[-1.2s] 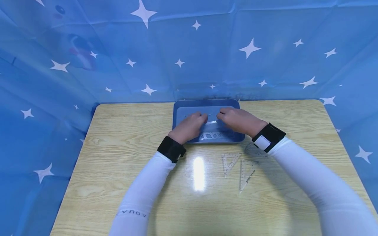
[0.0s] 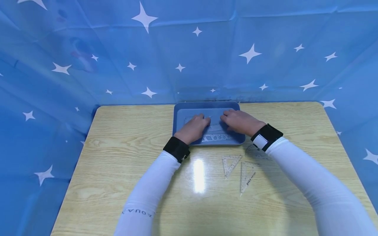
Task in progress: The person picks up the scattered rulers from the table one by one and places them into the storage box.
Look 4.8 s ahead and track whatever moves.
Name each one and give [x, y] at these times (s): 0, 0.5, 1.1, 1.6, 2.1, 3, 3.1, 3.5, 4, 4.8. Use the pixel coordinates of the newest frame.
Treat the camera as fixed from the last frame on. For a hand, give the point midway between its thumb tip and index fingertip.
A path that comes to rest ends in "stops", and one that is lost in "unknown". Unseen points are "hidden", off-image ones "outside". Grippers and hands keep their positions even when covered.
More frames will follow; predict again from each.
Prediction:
small clear 45-degree set square: [230, 163] [230, 163] [230, 163] [230, 163] [230, 163] [229, 165] [228, 165] [227, 164] [220, 163] [216, 163]
left hand: [206, 125] [204, 125] [202, 124] [197, 127] [197, 135] [208, 152] [209, 154] [211, 161] [213, 167] [210, 162]
right hand: [224, 126] [226, 125] [229, 122] [231, 128] [232, 138] [231, 160] [231, 161] [229, 160] [223, 161] [216, 160]

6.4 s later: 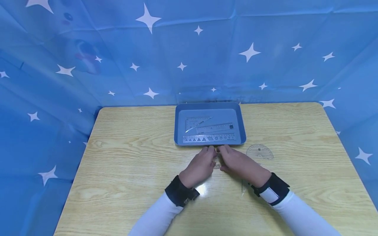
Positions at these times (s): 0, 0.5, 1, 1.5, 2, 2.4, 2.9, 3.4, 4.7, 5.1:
small clear 45-degree set square: [217, 161] [214, 158] [209, 150] [205, 139] [203, 133] [201, 129] [200, 119] [198, 117] stops
left hand: [213, 159] [210, 155] [206, 145] [204, 138] [201, 133] [198, 127] [196, 120] [194, 115] [193, 118] [196, 115]
right hand: [218, 159] [215, 154] [215, 150] [212, 138] [207, 131] [203, 125] [201, 119] [200, 116] [224, 113] [234, 120]

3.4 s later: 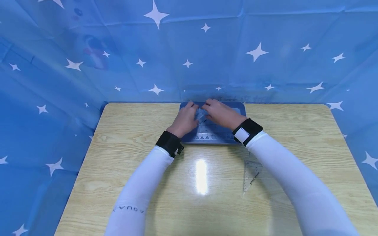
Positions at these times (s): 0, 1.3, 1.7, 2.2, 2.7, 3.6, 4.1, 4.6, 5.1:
long clear 30-60 set square: [252, 172] [252, 172] [252, 172] [252, 172] [252, 172] [244, 172] [233, 169] [222, 164] [221, 162]
left hand: [198, 113] [197, 116] [200, 114] [204, 118] [207, 126] [213, 134] [218, 147] [217, 160] [215, 163]
right hand: [203, 114] [228, 113] [238, 120] [242, 135] [248, 153] [242, 164] [231, 162] [222, 159] [222, 158]

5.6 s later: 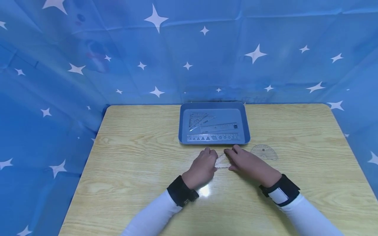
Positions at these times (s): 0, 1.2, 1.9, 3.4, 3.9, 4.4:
long clear 30-60 set square: [223, 162] [221, 157] [217, 145] [215, 133] [209, 133] [206, 130]
left hand: [215, 163] [211, 154] [208, 143] [209, 134] [207, 133] [202, 130]
right hand: [225, 159] [224, 153] [221, 141] [212, 134] [211, 134] [207, 133]

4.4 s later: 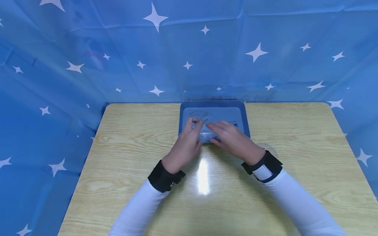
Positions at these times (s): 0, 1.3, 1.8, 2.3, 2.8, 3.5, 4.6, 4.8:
long clear 30-60 set square: [206, 130] [204, 115] stops
clear semicircular protractor: [268, 148] [268, 148] [268, 148] [268, 148] [268, 148] [268, 148] [268, 148] [263, 156]
left hand: [202, 130] [199, 114] [198, 114] [197, 117] [197, 119] [199, 115] [209, 132] [213, 137]
right hand: [207, 133] [207, 114] [206, 113] [208, 113] [217, 110] [239, 112] [258, 143] [259, 148]

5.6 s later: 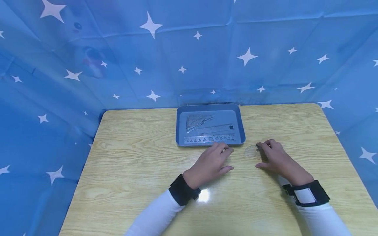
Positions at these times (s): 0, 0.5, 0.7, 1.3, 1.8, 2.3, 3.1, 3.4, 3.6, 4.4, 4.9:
clear semicircular protractor: [255, 153] [246, 158] [243, 159] [240, 162] [240, 162] [239, 161] [239, 162] [239, 162] [239, 162] [237, 163] [234, 162]
right hand: [255, 154] [247, 158] [244, 159] [239, 161] [239, 162] [239, 161] [239, 163] stops

